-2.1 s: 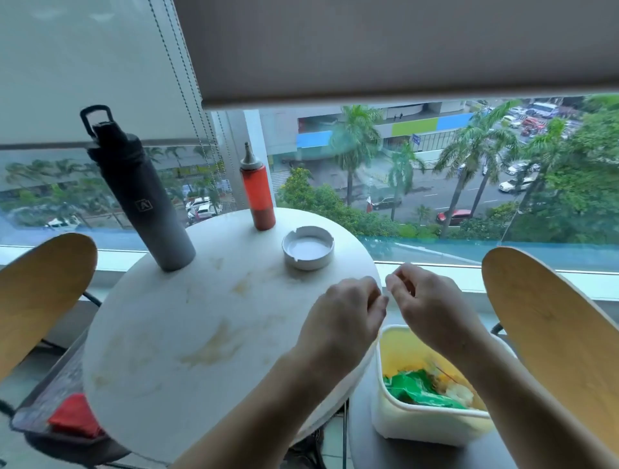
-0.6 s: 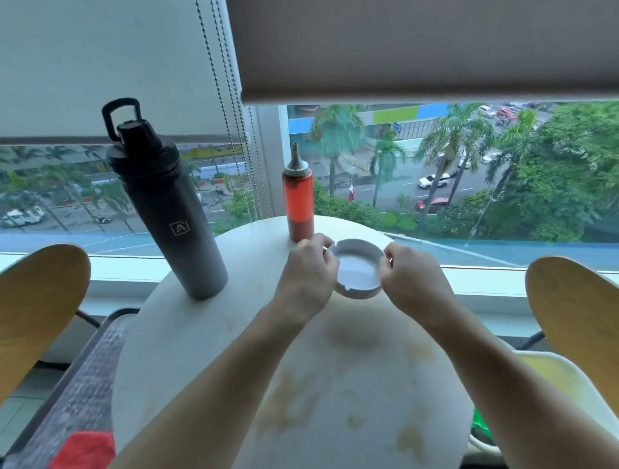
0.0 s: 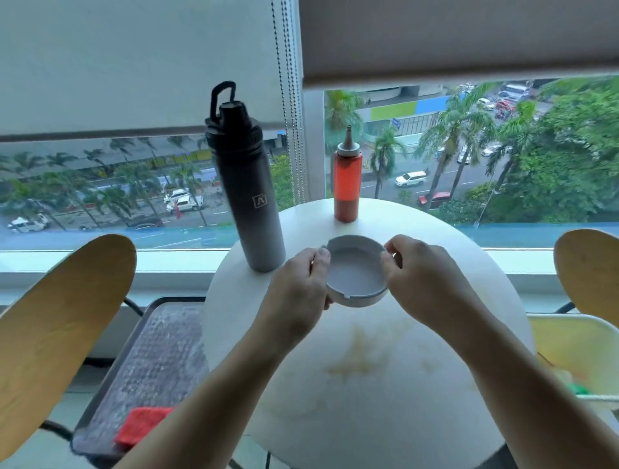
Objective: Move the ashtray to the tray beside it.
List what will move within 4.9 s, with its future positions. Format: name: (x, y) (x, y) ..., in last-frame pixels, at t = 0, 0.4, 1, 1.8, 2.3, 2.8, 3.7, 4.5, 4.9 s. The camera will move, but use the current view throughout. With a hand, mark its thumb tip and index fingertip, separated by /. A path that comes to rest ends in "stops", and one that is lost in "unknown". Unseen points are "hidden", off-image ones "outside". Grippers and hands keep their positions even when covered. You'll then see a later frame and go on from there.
white round ashtray: (355, 271) (294, 300) (218, 350) (110, 348) (109, 370) (136, 371) (148, 370) (144, 369) (142, 369)
left hand: (324, 247)/(331, 278) (244, 277)/(269, 292) (151, 340)/(192, 340) (52, 331)/(90, 328) (71, 357)/(96, 349) (107, 365)/(121, 358) (119, 368)/(127, 361) (109, 342)/(122, 331) (137, 292)/(146, 298)
right hand: (385, 249)/(384, 259) (323, 273)/(323, 285) (242, 315)/(256, 330) (126, 325)/(135, 331) (128, 348)/(137, 370) (151, 358)/(162, 366) (157, 358)/(167, 367) (121, 331)/(138, 343) (140, 281)/(164, 303)

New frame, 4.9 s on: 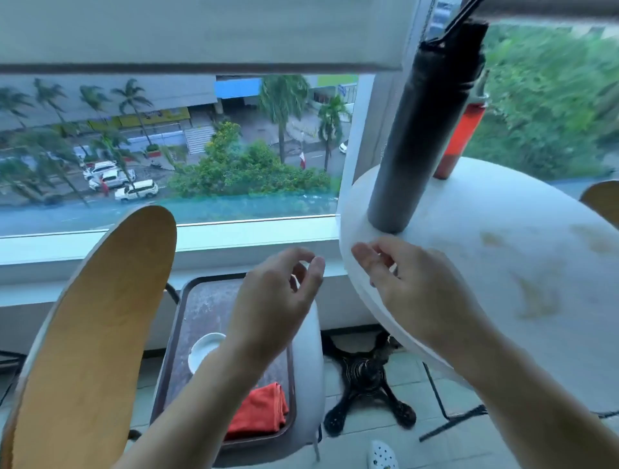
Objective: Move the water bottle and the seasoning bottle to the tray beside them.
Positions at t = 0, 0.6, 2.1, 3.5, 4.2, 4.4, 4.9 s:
black and gray water bottle: (424, 131) (424, 131) (412, 131) (282, 136) (193, 238) (203, 252) (205, 270)
red squeeze seasoning bottle: (461, 135) (461, 135) (469, 129) (387, 131) (261, 233) (254, 251) (250, 277)
left hand: (320, 259)/(317, 266) (426, 175)/(398, 144) (447, 168)/(401, 142) (324, 190)/(273, 155) (224, 275)/(185, 244) (228, 284)/(194, 260) (228, 292)/(203, 276)
right hand: (360, 243)/(367, 267) (492, 165)/(485, 180) (457, 139)/(473, 131) (364, 150)/(391, 130) (242, 253)/(268, 229) (237, 270)/(257, 247) (238, 292)/(249, 272)

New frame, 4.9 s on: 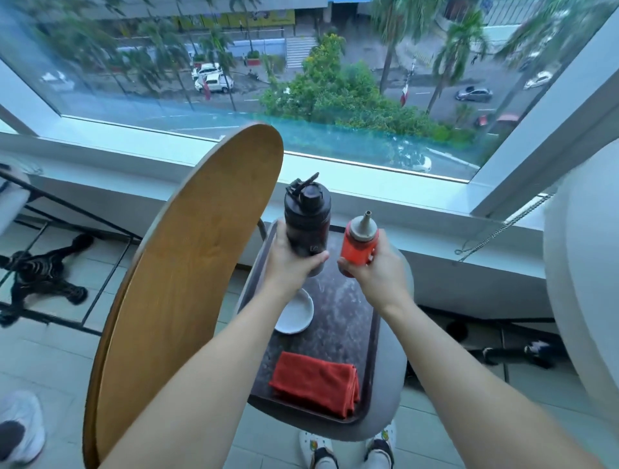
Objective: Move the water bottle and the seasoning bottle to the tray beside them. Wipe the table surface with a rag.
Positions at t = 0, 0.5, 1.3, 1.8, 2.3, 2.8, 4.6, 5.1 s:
black and gray water bottle: (308, 222) (302, 233) (301, 237) stops
red squeeze seasoning bottle: (359, 246) (350, 253) (349, 260) (350, 253) stops
folded red rag: (315, 383) (315, 383) (315, 383) (315, 383) (309, 379) (317, 384) hidden outside
left hand: (327, 255)/(303, 227) (324, 259)/(299, 230) (323, 262)/(297, 236) (288, 294)/(286, 285) (294, 374)/(286, 354) (303, 379)/(298, 375) outside outside
right hand: (341, 260)/(359, 240) (336, 270)/(349, 247) (336, 276)/(351, 248) (336, 331)/(349, 311) (319, 393)/(330, 365) (324, 397)/(333, 388) unknown

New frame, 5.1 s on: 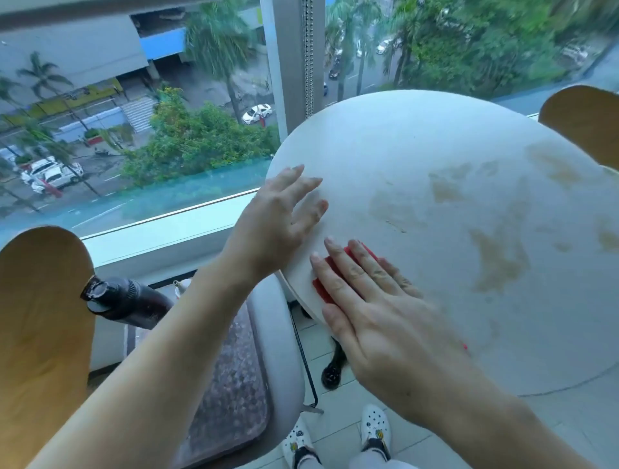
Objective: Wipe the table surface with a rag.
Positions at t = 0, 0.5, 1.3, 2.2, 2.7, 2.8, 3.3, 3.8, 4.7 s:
folded red rag: (363, 295) (425, 302) (387, 270) (483, 271) (439, 221) (437, 225) (475, 280) (525, 267) (467, 240)
left hand: (323, 204)/(318, 179) (331, 206)/(325, 175) (316, 203)/(325, 178) (325, 204)/(329, 182) (355, 228)/(341, 195) stops
right hand: (328, 300)/(320, 253) (403, 265)/(394, 215) (334, 240)/(334, 196) (453, 236)/(443, 191) (397, 197)/(395, 159) (394, 203)/(391, 164) (441, 269)/(416, 225) (494, 245)/(483, 196) (424, 229)/(415, 181)

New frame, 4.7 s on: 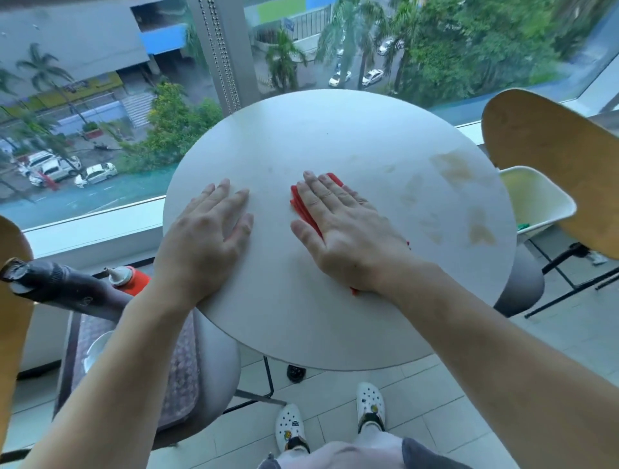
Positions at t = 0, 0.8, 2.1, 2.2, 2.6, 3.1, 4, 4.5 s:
folded red rag: (343, 230) (428, 241) (463, 237) (472, 225) (440, 181) (432, 190) (459, 157) (407, 157)
left hand: (247, 215)/(242, 186) (247, 217)/(243, 188) (245, 215)/(238, 191) (244, 216)/(237, 192) (244, 215)/(237, 191) (293, 205)/(260, 175) stops
right hand: (296, 218)/(301, 174) (396, 225)/(392, 180) (430, 211)/(438, 170) (440, 199)/(447, 163) (406, 162)/(417, 131) (396, 175)/(395, 139) (430, 139)/(430, 114) (375, 142)/(373, 116)

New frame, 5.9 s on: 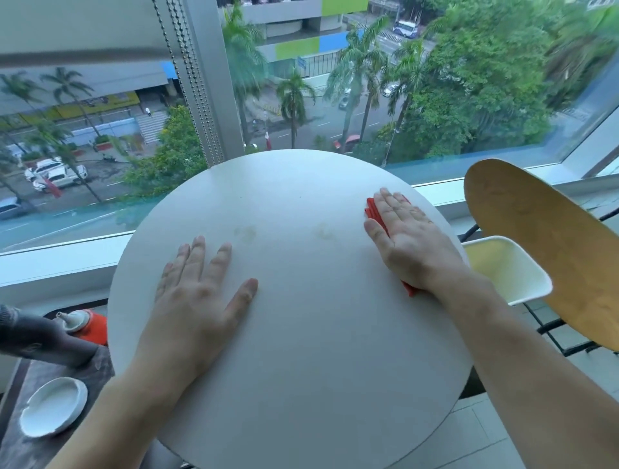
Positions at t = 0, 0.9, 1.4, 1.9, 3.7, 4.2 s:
folded red rag: (401, 242) (318, 243) (345, 263) (347, 240) hidden hidden
right hand: (370, 220)/(379, 191) (275, 239)/(279, 199) (304, 261)/(298, 217) (309, 233)/(305, 196) unknown

